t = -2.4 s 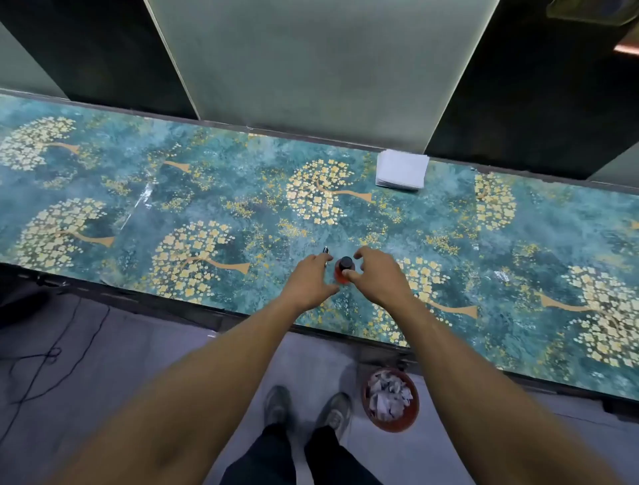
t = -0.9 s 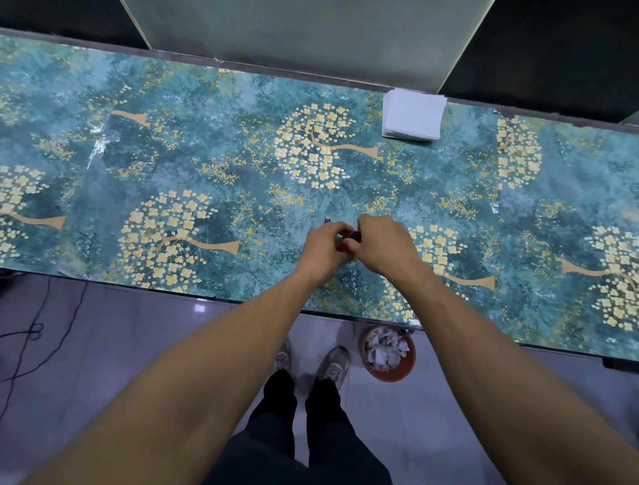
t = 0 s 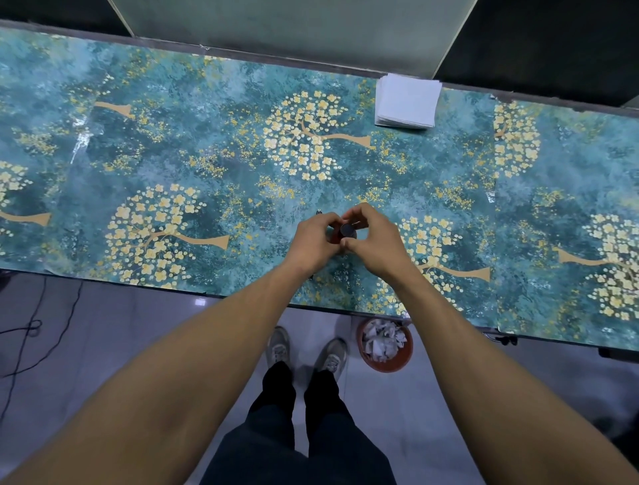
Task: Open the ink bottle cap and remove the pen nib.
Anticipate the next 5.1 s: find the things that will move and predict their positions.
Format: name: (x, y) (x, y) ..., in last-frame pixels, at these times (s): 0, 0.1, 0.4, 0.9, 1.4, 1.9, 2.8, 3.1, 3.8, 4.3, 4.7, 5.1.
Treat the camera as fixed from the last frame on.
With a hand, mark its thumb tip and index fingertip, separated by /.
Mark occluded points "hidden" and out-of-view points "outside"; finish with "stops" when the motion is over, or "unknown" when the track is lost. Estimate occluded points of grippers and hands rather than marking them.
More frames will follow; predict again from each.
black ink bottle cap: (347, 231) (347, 231) (348, 230) (349, 229) (376, 232) (372, 241) stops
black pen barrel: hidden hidden hidden hidden hidden (316, 241) (274, 267) (266, 270) (277, 264) (273, 265) (274, 242) (284, 236)
black pen cap: (318, 213) (318, 213) (318, 213) (318, 213) (318, 213) (318, 221) (318, 183) (316, 212) (311, 210) stops
pen nib section with dark grip: hidden hidden hidden hidden hidden hidden (298, 221) (291, 224) (300, 224) (310, 212) stops
left hand: (339, 247)/(343, 229) (335, 246)/(344, 229) (340, 247)/(344, 230) (340, 247)/(345, 229) (348, 254)/(342, 221) (312, 251)/(305, 247) (293, 249)/(290, 247) (288, 250)/(285, 250) (294, 243)/(296, 239) (287, 248)/(287, 244) (287, 236)/(288, 233) (293, 234)/(298, 234)
right hand: (342, 243)/(346, 224) (334, 241)/(347, 222) (341, 239)/(346, 223) (338, 238)/(349, 221) (372, 240)/(375, 224) (393, 240)/(389, 213) (312, 179)/(318, 178) (313, 202)/(323, 195) (295, 215)/(294, 209) (314, 211)/(306, 198) (293, 238)/(296, 230) (311, 232)/(308, 231)

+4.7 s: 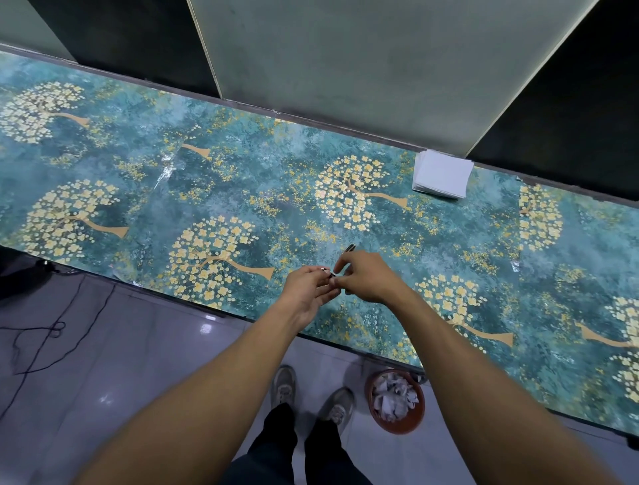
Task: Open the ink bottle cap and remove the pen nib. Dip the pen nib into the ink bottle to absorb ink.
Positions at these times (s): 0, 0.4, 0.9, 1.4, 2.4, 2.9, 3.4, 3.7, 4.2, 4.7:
black pen barrel: (332, 279) (343, 275) (348, 273) (342, 281) (352, 292) stops
red pen ink converter: hidden hidden (328, 265) (322, 266) (353, 274) (406, 290) (394, 283) (390, 281) stops
left hand: (330, 276)/(330, 273) (334, 275)/(339, 275) (326, 261)/(329, 264) (318, 260)/(315, 261) (349, 265)/(349, 270) (401, 284)/(403, 290) (392, 279)/(395, 287) (391, 276)/(391, 284) stops
right hand: (335, 278)/(338, 272) (353, 275)/(349, 274) (355, 277)/(351, 274) (347, 289)/(347, 288) (356, 279)/(359, 278) (408, 295)/(411, 298) (403, 281)/(405, 287) (400, 281)/(400, 283) (400, 281)/(399, 282) (399, 279)/(397, 278)

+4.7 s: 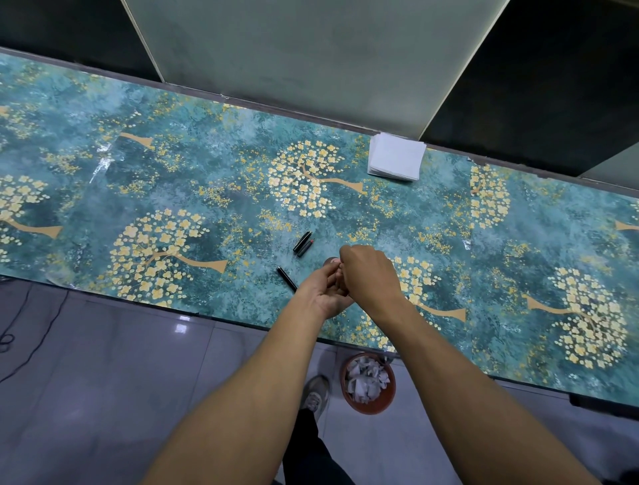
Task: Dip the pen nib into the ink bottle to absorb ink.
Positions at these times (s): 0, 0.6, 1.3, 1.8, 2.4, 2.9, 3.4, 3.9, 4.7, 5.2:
left hand: (347, 260)/(346, 266) (346, 262)/(337, 267) (345, 263)/(334, 269) (347, 261)/(336, 268) (346, 259)/(334, 269) (343, 260)/(335, 268) stops

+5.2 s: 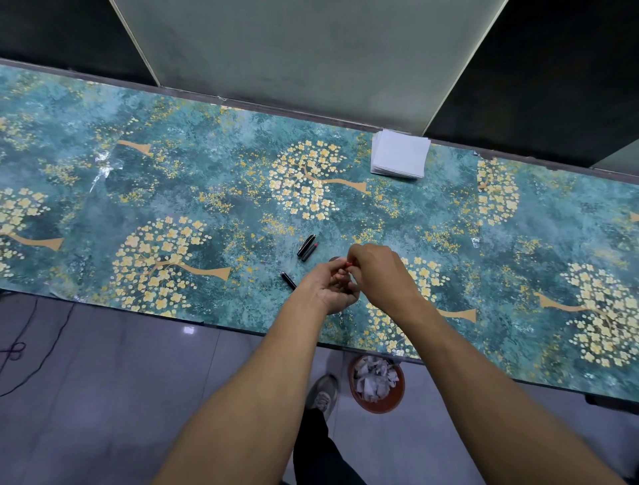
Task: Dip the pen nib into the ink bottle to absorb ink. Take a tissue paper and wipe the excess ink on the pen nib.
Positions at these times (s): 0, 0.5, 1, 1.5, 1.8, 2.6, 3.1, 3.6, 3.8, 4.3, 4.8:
red pen ink converter: (348, 263) (347, 264) (346, 265) (345, 265) (348, 262) (353, 265) (356, 272) (357, 278) (345, 260) (348, 263) (346, 251)
left hand: (349, 263)/(343, 270) (351, 262)/(341, 270) (349, 260)/(340, 269) (349, 260)/(340, 271) (346, 255)/(347, 270) (348, 262)/(355, 271) (345, 264)/(360, 278) (350, 275)/(360, 281) (351, 272)/(358, 281) (347, 273)/(353, 278) (344, 261)/(351, 265)
right hand: (354, 266)/(355, 266) (354, 263)/(360, 267) (352, 264)/(354, 260) (352, 265)/(354, 262) (357, 260)/(359, 262) (364, 263)/(367, 268) (364, 273)/(365, 277) (364, 284)/(363, 287) (391, 266)/(389, 271) (414, 186)/(413, 198) (410, 170)/(409, 168)

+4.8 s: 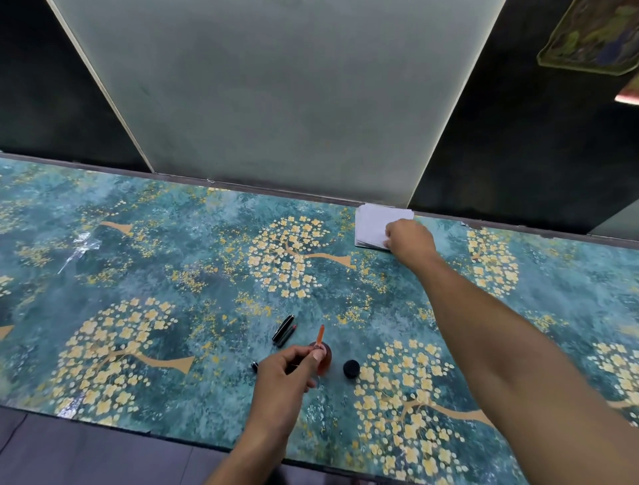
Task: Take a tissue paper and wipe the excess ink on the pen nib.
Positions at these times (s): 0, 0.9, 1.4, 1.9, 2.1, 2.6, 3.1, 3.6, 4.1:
white tissue sheet: (380, 225) (380, 225) (374, 222) (373, 224) (374, 225) (400, 223) (328, 339) (315, 371) (327, 372)
left hand: (318, 349)/(326, 354) (315, 349)/(321, 356) (312, 351)/(319, 357) (314, 351)/(320, 358) (316, 352)/(321, 359) (314, 354)/(323, 364) (312, 357)/(322, 368) (322, 382)/(334, 390) (323, 374)/(329, 388)
right hand: (395, 241)/(394, 238) (388, 236)/(390, 234) (385, 231)/(381, 234) (375, 232)/(382, 242) (382, 229)/(386, 240) (412, 202)/(414, 219) (334, 313)/(339, 336) (320, 359)/(317, 347) (334, 354)/(329, 353)

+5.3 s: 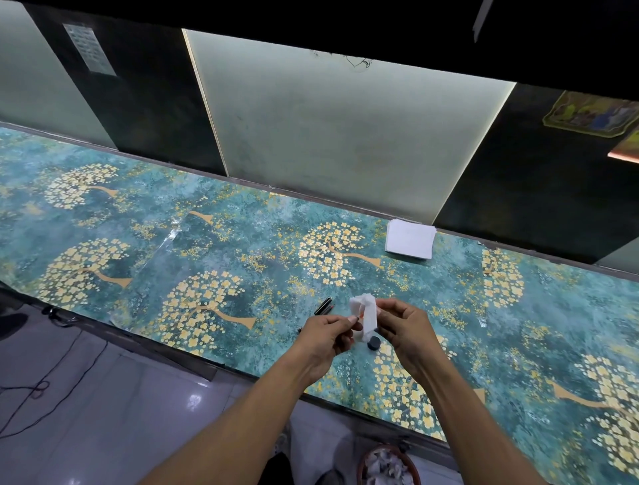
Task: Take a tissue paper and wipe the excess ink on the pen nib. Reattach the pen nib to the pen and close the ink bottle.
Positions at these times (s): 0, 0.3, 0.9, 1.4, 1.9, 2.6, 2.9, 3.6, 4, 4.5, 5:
black pen barrel: (300, 331) (300, 331) (300, 331) (300, 331) (301, 335) (307, 324) (314, 319) (315, 308) (303, 307) (290, 308) (286, 308)
pen nib section with dark grip: (327, 310) (327, 310) (327, 310) (327, 310) (327, 310) (327, 310) (327, 310) (327, 310) (327, 310) (321, 313) (315, 279)
red pen ink converter: (359, 315) (352, 312) (328, 304) (298, 302) (278, 306) (294, 303) (301, 302) (310, 299) (304, 290) (292, 287) (298, 290)
white tissue sheet: (366, 315) (377, 303) (375, 306) (379, 296) stops
left hand: (356, 321)/(362, 328) (345, 318)/(350, 324) (322, 314)/(328, 316) (299, 313)/(299, 314) (282, 311)/(282, 313) (299, 309)/(299, 311) (309, 313)/(308, 308) (312, 308)/(311, 302) (303, 302)/(306, 293) (290, 300)/(295, 294) (292, 302)/(296, 297)
right hand: (375, 312)/(371, 309) (388, 301)/(387, 299) (386, 312)/(374, 304) (327, 312)/(327, 308) (309, 340)/(311, 337) (307, 332)/(309, 329) (308, 324)/(310, 322) (314, 313)/(316, 307) (344, 282)/(343, 277) (336, 303)/(330, 308) (322, 282)/(321, 279)

